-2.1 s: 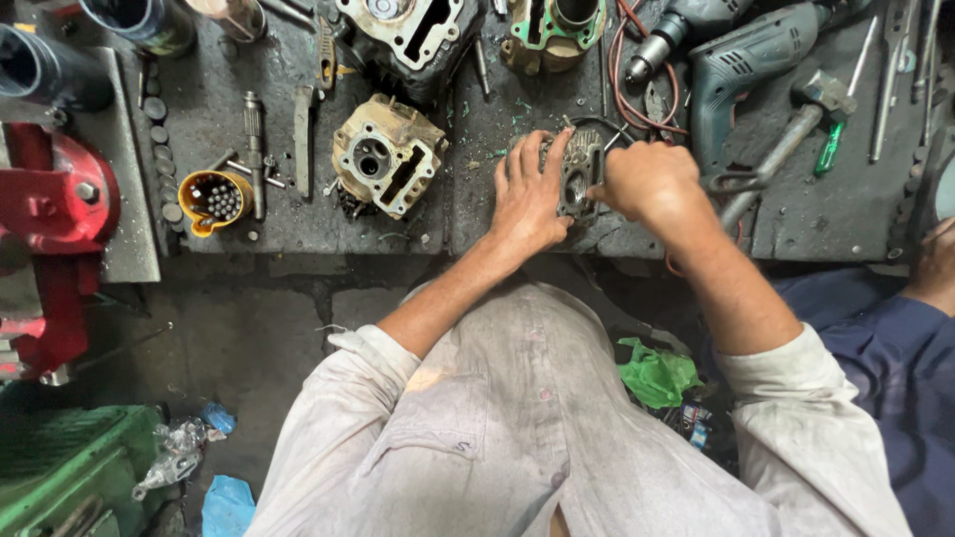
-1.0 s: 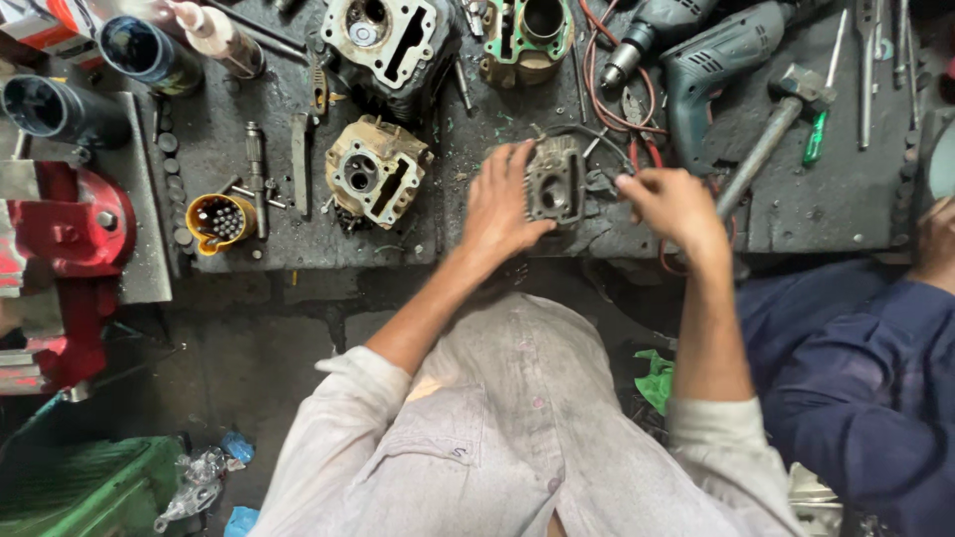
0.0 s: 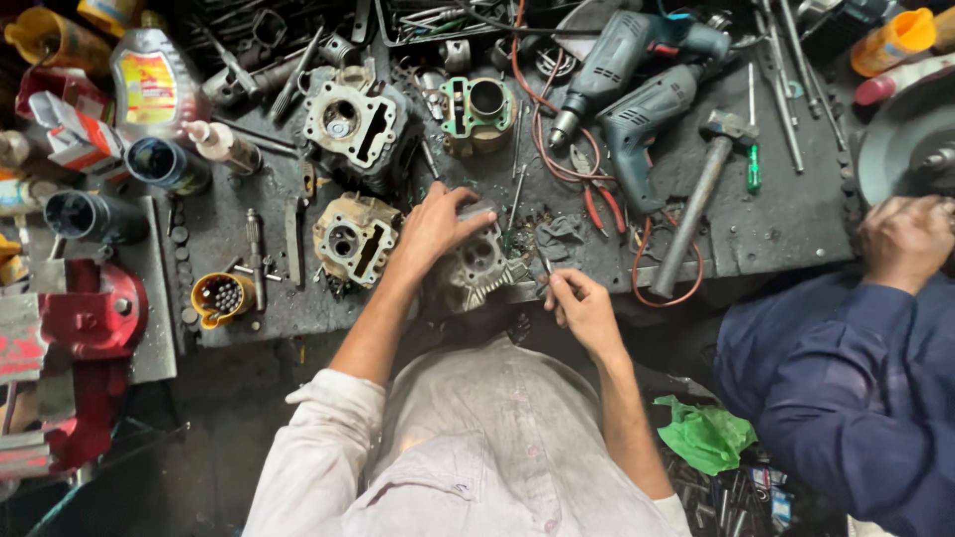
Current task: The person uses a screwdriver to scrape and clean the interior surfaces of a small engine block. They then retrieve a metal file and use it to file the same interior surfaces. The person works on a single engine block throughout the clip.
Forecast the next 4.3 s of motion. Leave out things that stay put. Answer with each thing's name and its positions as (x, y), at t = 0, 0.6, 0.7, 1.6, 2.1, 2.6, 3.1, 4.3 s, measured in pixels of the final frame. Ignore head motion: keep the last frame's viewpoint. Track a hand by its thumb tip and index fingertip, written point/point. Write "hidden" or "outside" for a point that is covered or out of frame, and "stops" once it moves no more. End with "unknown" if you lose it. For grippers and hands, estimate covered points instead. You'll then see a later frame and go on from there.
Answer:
small grey finned engine block: (473, 264) (472, 267) (472, 266) (477, 266) (487, 258) (474, 255) (497, 257) (508, 236)
long metal file with loop handle: (555, 282) hidden hidden hidden hidden (528, 293) (578, 321) (583, 289)
green-handled screwdriver: (512, 218) (507, 210) (504, 205) (515, 205) (561, 136) (526, 124) stops
left hand: (492, 221)/(470, 197) (464, 242)/(449, 213) (458, 243)/(444, 215) (461, 244)/(449, 214) (482, 231)/(474, 206) (459, 224)/(440, 200) (511, 255)/(495, 208) (495, 203)/(493, 178)
right hand: (553, 279)/(544, 282) (502, 217)/(516, 218) (489, 213)/(511, 212) (510, 222)/(527, 205) (550, 151)/(559, 132) (546, 227)/(548, 215) (568, 281)/(565, 270) (542, 254)/(549, 249)

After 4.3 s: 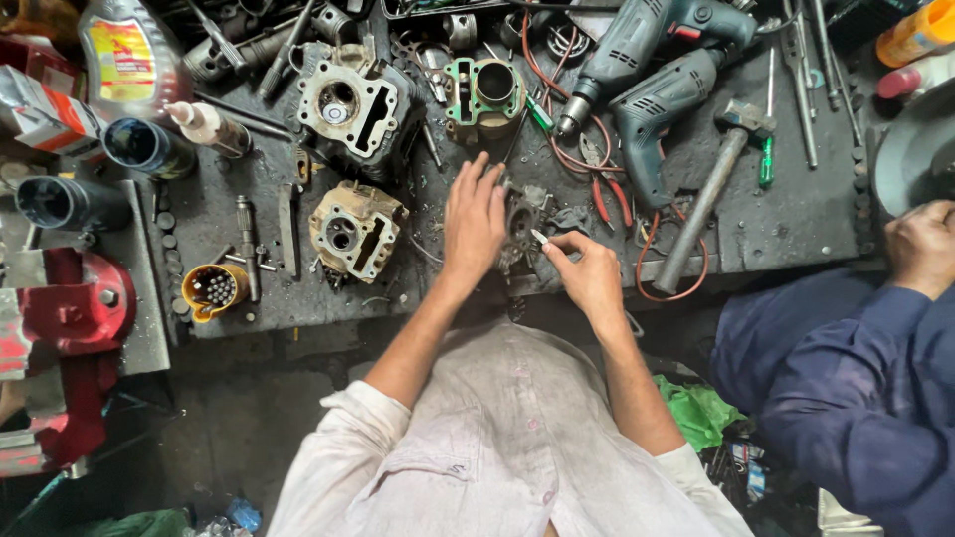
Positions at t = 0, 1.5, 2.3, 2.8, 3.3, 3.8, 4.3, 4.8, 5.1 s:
long metal file with loop handle: (586, 283) (617, 258) (606, 259) (594, 256) (595, 268) (594, 272) (594, 273) (607, 268) (610, 256)
left hand: (499, 193)/(498, 166) (520, 202)/(523, 167) (515, 185)/(520, 157) (496, 195)/(498, 165) (492, 208)/(495, 178) (491, 207)/(493, 178) (494, 211)/(497, 180) stops

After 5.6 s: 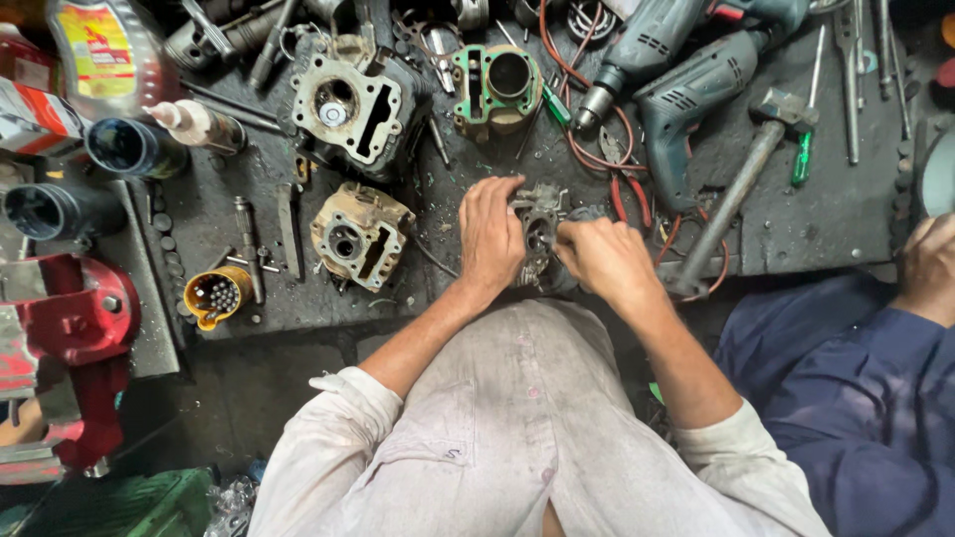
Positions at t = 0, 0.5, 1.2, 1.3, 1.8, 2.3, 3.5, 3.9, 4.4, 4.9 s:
long metal file with loop handle: (622, 265) (630, 253) (638, 238) (634, 246) (639, 240) (644, 236) (621, 273) (636, 244) (627, 257) (631, 242)
left hand: (510, 213)/(515, 178) (510, 216)/(521, 183) (511, 216)/(523, 185) (511, 216)/(524, 185) (510, 217)/(524, 188) (510, 218)/(524, 189) (507, 219)/(521, 192) (509, 217)/(523, 190) (512, 217)/(528, 197) (514, 217)/(529, 198)

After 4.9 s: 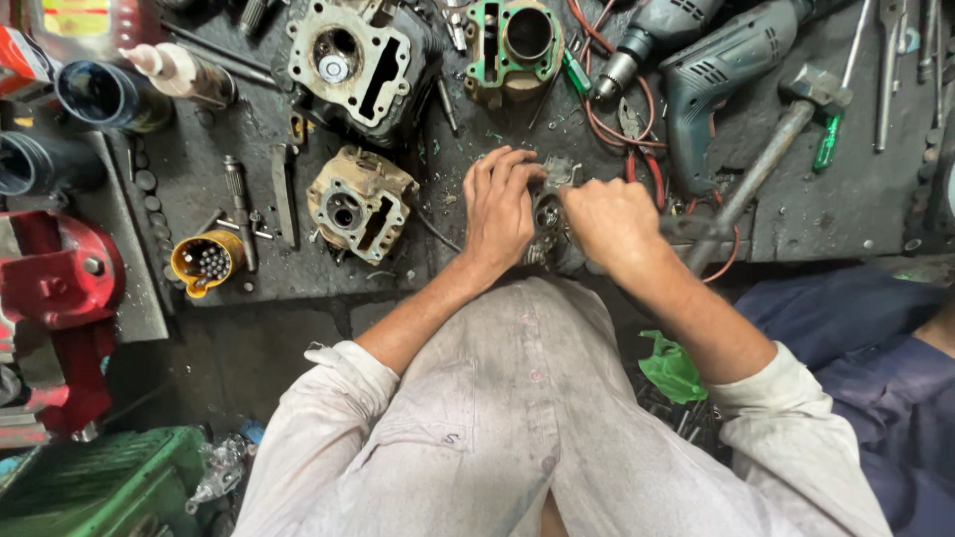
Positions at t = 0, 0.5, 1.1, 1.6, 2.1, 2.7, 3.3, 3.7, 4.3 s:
long metal file with loop handle: (642, 224) (650, 222) (642, 234) (652, 224) (653, 223) (659, 226) (681, 215) (659, 230) (655, 202)
left hand: (522, 192)/(539, 173) (524, 193)/(542, 175) (527, 193)/(543, 175) (527, 195)/(544, 178) (527, 193)/(545, 177) (525, 195)/(543, 178) (521, 192)/(540, 161) (518, 193)/(534, 166) (519, 183)/(529, 151)
right hand: (573, 212)/(581, 199) (576, 213)/(580, 202) (579, 215)/(581, 206) (574, 216)/(587, 206) (572, 217)/(585, 207) (568, 224)/(578, 212) (582, 222)/(597, 211) (567, 226)/(574, 214) (568, 214)/(580, 207)

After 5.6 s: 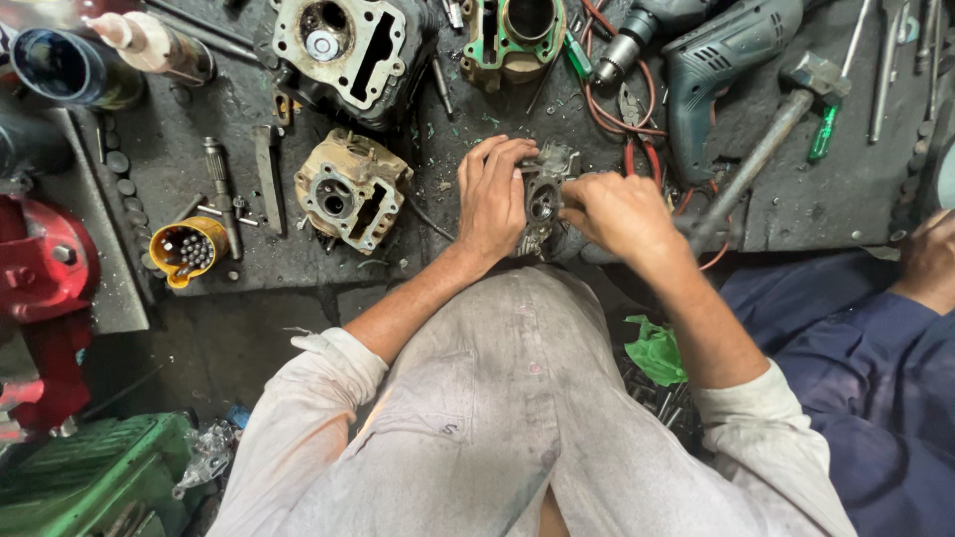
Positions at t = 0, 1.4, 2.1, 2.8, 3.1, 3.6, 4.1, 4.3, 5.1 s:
long metal file with loop handle: (645, 227) (643, 243) (626, 240) (600, 265) (602, 258) (599, 264) (605, 258) (604, 260) (641, 239)
left hand: (515, 176)/(530, 151) (528, 164)/(546, 146) stops
right hand: (561, 215)/(569, 199) (572, 205)/(581, 200) (574, 197)/(590, 193) (558, 214)/(570, 217) (556, 216)/(567, 218) (558, 214)/(571, 216) (558, 212)/(570, 213) (556, 212)/(569, 214) (594, 190)/(605, 187)

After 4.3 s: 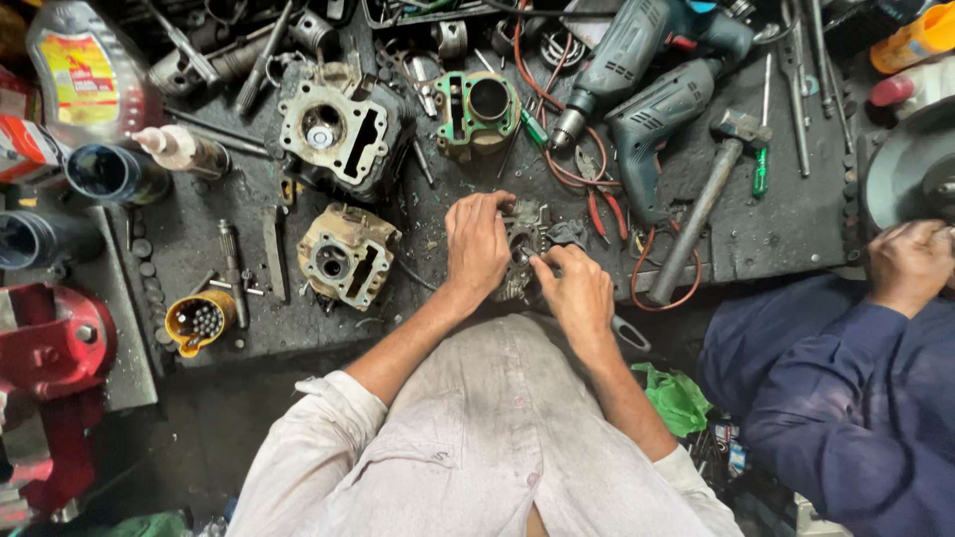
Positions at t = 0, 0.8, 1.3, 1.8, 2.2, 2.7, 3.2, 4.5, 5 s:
small grey finned engine block: (519, 251) (518, 249) (502, 249) (496, 250) (501, 257) stops
long metal file with loop handle: (585, 298) (616, 276) (625, 258) (618, 264) (612, 265) (619, 260) (605, 242) (613, 244) (591, 244)
left hand: (499, 217)/(508, 197) (503, 218)/(507, 193) (497, 267)/(443, 216) (495, 252)/(448, 206) (500, 222)/(499, 202) stops
right hand: (535, 258)/(547, 260) (567, 236)/(577, 233) (642, 230)/(641, 197) (583, 248)/(565, 253) (550, 250)/(553, 253) (550, 245)/(551, 250) (548, 239)/(548, 250) (553, 241)/(552, 253) (534, 246)/(539, 258)

